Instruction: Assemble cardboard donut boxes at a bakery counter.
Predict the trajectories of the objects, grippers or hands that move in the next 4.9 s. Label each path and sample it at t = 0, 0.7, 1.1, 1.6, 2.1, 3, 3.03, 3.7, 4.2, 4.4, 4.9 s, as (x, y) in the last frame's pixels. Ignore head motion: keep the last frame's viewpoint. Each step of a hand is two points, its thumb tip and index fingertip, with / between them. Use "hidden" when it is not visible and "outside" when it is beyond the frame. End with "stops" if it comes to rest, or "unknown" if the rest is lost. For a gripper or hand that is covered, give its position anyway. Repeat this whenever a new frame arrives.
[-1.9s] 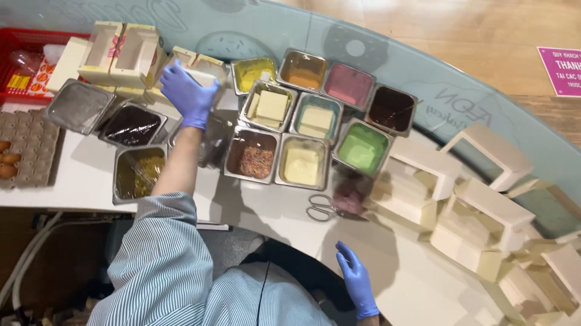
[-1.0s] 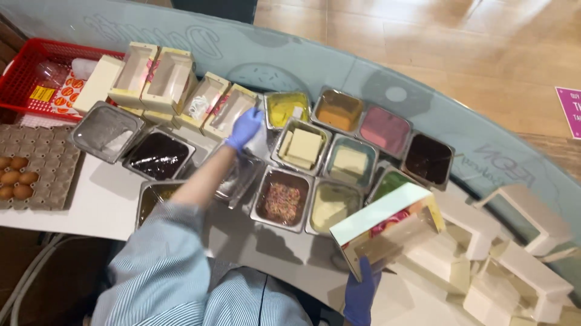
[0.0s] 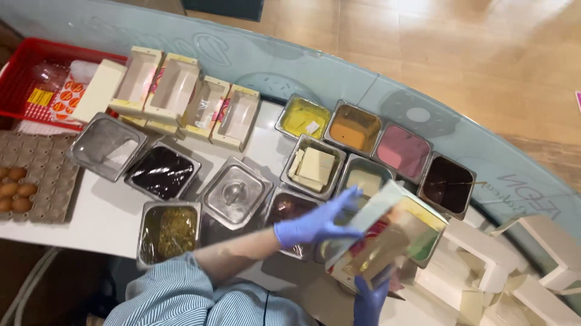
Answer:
cardboard donut box with window: (386, 237) outside outside outside outside outside outside outside outside outside outside
left hand: (357, 227)/(354, 180) outside outside outside/(478, 324) outside/(507, 319) outside outside outside outside/(454, 321) outside outside
right hand: (360, 279)/(388, 259) outside outside outside outside outside outside outside outside outside outside

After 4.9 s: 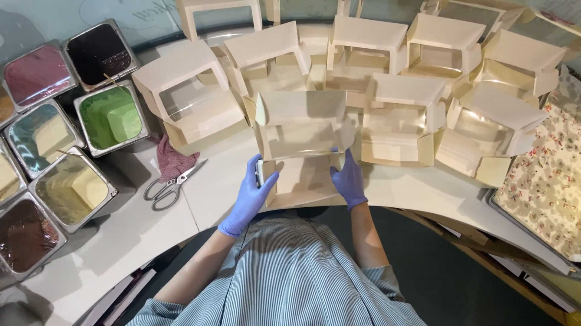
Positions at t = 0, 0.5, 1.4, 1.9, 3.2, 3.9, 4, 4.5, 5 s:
cardboard donut box with window: (302, 152) (309, 147) (316, 137) (320, 142) (314, 143) stops
cardboard donut box with window: hidden hidden hidden hidden outside outside outside (152, 217) (159, 207)
metal scissors: (172, 186) (172, 186) (172, 186) (163, 208) (111, 247) stops
crumpled pink cloth: (173, 159) (173, 159) (173, 159) (171, 177) (121, 219) stops
left hand: (275, 175)/(260, 155) (275, 163)/(264, 150) (277, 149)/(278, 150) (186, 197)/(178, 184) outside outside outside (125, 250)/(141, 228) (189, 233)/(141, 197)
right hand: (329, 168)/(343, 145) (334, 166)/(349, 150) (304, 186)/(294, 179) (318, 184)/(309, 167) (164, 245)/(138, 248) (177, 249)/(157, 247) (177, 245)/(156, 246) (180, 244)/(184, 212) (186, 236)/(193, 199)

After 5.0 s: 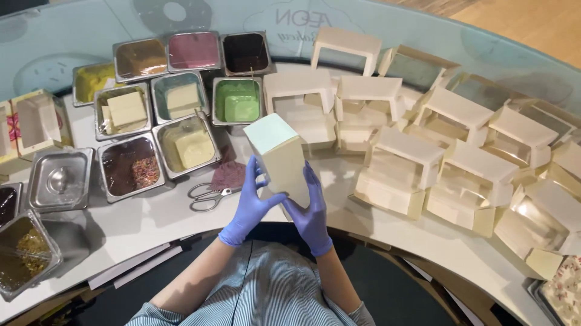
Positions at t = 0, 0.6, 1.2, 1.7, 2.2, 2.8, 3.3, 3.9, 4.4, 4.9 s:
cardboard donut box with window: (280, 163) (271, 153) (288, 154) (296, 178) (294, 167) (290, 182) (304, 164) (289, 147) (313, 160) (307, 171)
left hand: (285, 197)/(255, 155) (270, 177)/(258, 142) (263, 182)/(262, 153) (259, 162)/(263, 148) (287, 175)/(292, 154) (280, 178)/(290, 168) (269, 171)/(264, 160) (261, 159)/(256, 156) (282, 166)/(274, 159) (280, 184)/(273, 181)
right hand: (285, 197)/(311, 166) (295, 182)/(299, 171) (323, 181)/(320, 168) (330, 174)/(324, 172) (326, 168)/(329, 164) (312, 185)/(306, 177) (326, 173)/(341, 152) (309, 188)/(330, 167) (337, 188)/(348, 173) (335, 189)/(347, 184)

